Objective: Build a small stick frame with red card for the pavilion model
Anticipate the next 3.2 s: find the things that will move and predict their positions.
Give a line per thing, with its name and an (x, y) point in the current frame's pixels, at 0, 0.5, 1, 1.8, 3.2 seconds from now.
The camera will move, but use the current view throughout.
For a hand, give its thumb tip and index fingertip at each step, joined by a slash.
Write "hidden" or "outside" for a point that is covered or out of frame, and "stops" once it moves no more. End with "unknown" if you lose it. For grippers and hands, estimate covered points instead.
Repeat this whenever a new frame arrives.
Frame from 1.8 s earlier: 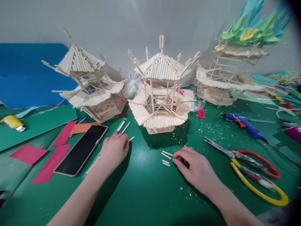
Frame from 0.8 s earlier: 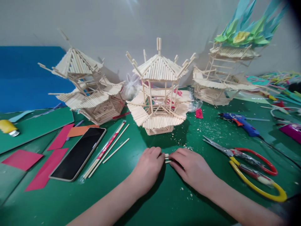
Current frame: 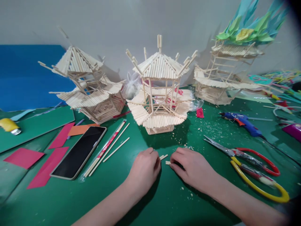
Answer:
short wooden stick: (162, 157) (161, 160) (152, 150) (148, 151) (151, 149)
short wooden stick: (164, 158) (161, 161) (158, 160) stops
left hand: (157, 159)/(157, 165) (156, 163)/(156, 169) (154, 150)/(154, 156) (149, 150)/(148, 156) (152, 145)/(153, 152)
right hand: (172, 162)/(173, 165) (166, 154)/(165, 157) (162, 153)/(160, 152) (159, 161)/(153, 166) (194, 137)/(191, 136)

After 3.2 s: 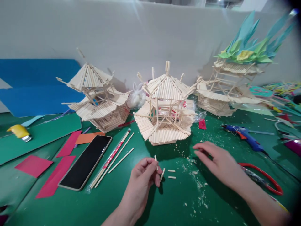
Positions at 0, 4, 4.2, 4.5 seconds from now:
blue hot glue gun: (243, 136) hidden hidden (206, 164)
short wooden stick: (156, 162) (160, 165) stops
left hand: (158, 160)/(159, 167) (162, 168)/(161, 171) stops

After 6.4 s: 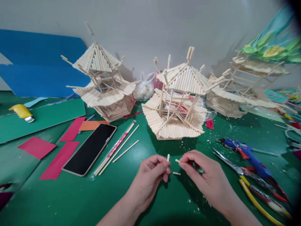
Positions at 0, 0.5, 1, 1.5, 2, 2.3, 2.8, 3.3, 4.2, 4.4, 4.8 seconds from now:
left hand: (170, 162)/(169, 166) (172, 165)/(172, 170) (173, 166)/(172, 171) (174, 167)/(171, 172) (174, 167)/(171, 172) (172, 165)/(170, 170) (172, 165)/(170, 171) (173, 166)/(170, 170) stops
right hand: (184, 163)/(183, 169) (182, 162)/(180, 167) (181, 164)/(178, 167) (182, 164)/(179, 169) (181, 164)/(178, 169) (180, 166)/(177, 154) (178, 163)/(177, 161) stops

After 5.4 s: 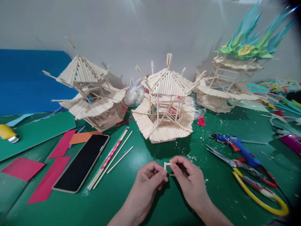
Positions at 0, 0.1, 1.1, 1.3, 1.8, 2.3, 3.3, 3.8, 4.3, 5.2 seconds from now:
short wooden stick: (165, 169) (165, 169) (165, 169) (165, 169) (165, 168) (162, 165) (153, 161) (154, 160) stops
short wooden stick: hidden hidden hidden hidden hidden (164, 170) (162, 179) (163, 176) stops
tiny wooden stick piece: (170, 164) (170, 164) (170, 164) (170, 164) (170, 163) (166, 159) (157, 154) stops
left hand: (168, 171)/(164, 176) (168, 171)/(165, 176) (168, 171)/(165, 176) (168, 171)/(165, 176) (167, 169)/(165, 174) (163, 166)/(162, 172) (156, 160)/(155, 165) (156, 160)/(156, 164) stops
right hand: (172, 165)/(170, 165) (172, 165)/(170, 165) (172, 165)/(170, 165) (172, 165)/(170, 165) (172, 167)/(171, 155) (177, 160)/(175, 154) (167, 182)/(160, 178) (196, 165)/(189, 161) (250, 153)/(249, 143) (213, 153)/(208, 137)

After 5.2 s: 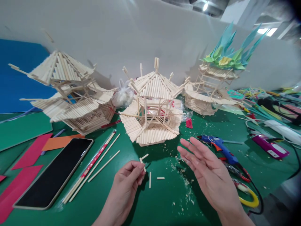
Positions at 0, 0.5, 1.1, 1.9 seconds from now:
right hand: (197, 155)/(192, 140) (192, 151)/(189, 139) (191, 154)/(188, 140) (188, 162)/(188, 141)

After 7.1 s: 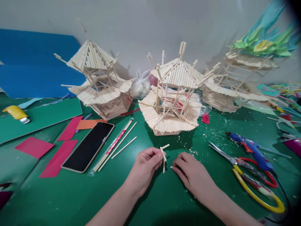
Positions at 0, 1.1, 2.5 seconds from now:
tiny wooden stick piece: (173, 167) (171, 161) (172, 161)
right hand: (175, 166)/(173, 168) (175, 161)/(177, 152) (175, 160)/(180, 142)

